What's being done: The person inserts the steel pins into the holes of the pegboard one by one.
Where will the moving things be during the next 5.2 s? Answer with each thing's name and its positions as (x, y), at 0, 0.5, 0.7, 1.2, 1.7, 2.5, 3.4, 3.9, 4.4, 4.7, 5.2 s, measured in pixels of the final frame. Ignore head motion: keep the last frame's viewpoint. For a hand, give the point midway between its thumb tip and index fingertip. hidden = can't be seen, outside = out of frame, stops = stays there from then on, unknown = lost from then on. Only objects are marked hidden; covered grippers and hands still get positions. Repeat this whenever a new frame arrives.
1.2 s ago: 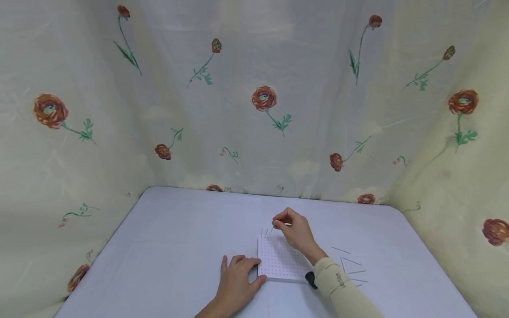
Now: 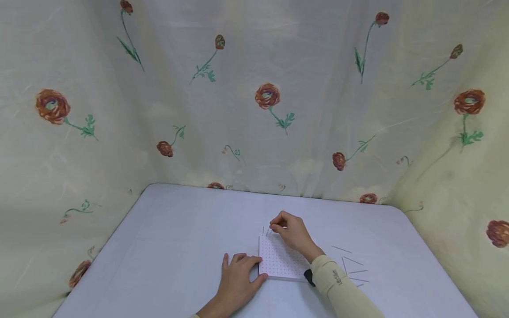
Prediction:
right hand: (276, 221) (276, 223) (275, 223) (275, 225) (278, 224) (319, 228) (359, 251) (365, 263) (365, 273) (365, 277) (363, 277)

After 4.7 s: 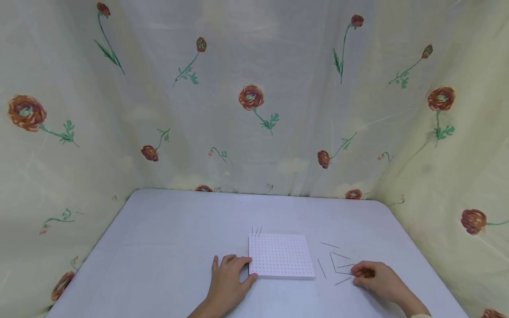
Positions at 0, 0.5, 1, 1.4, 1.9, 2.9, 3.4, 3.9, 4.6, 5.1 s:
steel pin: (344, 281) (344, 281) (344, 281) (343, 281) (343, 281) (340, 279) (339, 277) (340, 271) (348, 250) (351, 250)
right hand: (351, 270) (350, 270) (348, 270) (348, 271) (348, 271) (348, 273) (348, 274) (349, 272) (355, 245) (358, 242)

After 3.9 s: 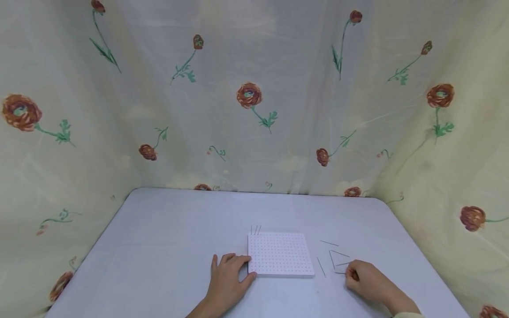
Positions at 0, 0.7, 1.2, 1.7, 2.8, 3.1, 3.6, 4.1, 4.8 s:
steel pin: (339, 269) (348, 249) (350, 249) (354, 250) (334, 240) (324, 235) (300, 227) (284, 221) (268, 222)
right hand: (348, 270) (355, 243) (357, 240) (360, 236) (338, 222) (329, 218) (306, 211) (290, 207) (275, 210)

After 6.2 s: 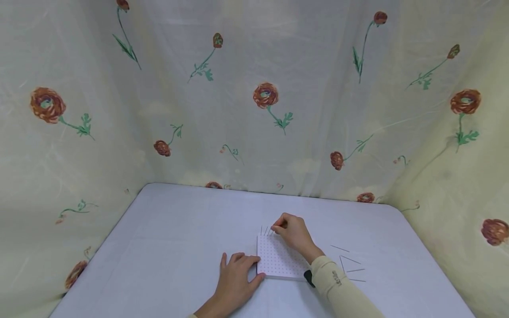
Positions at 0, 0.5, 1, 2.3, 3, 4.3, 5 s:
right hand: (279, 223) (277, 225) (278, 225) (342, 231) (365, 258) (364, 272) (363, 273)

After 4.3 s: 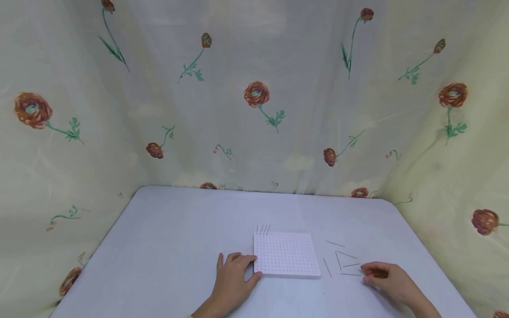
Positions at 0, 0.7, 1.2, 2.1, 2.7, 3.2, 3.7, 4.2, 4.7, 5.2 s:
steel pin: (351, 275) (351, 275) (351, 275) (350, 276) (351, 271) (361, 258) (359, 256) (353, 251) (348, 245) (329, 233)
right hand: (360, 266) (358, 267) (358, 268) (359, 271) (359, 267) (366, 254) (364, 246) (360, 242) (352, 228) (334, 218)

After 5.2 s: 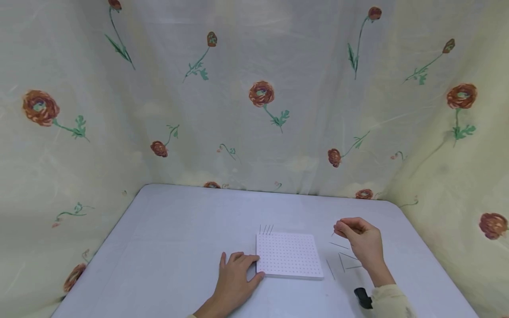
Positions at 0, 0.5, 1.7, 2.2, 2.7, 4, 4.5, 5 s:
steel pin: (333, 234) (311, 226) (275, 227) stops
right hand: (338, 219) (316, 212) (282, 215) (281, 220) (280, 221) (296, 218) (324, 224) (351, 237)

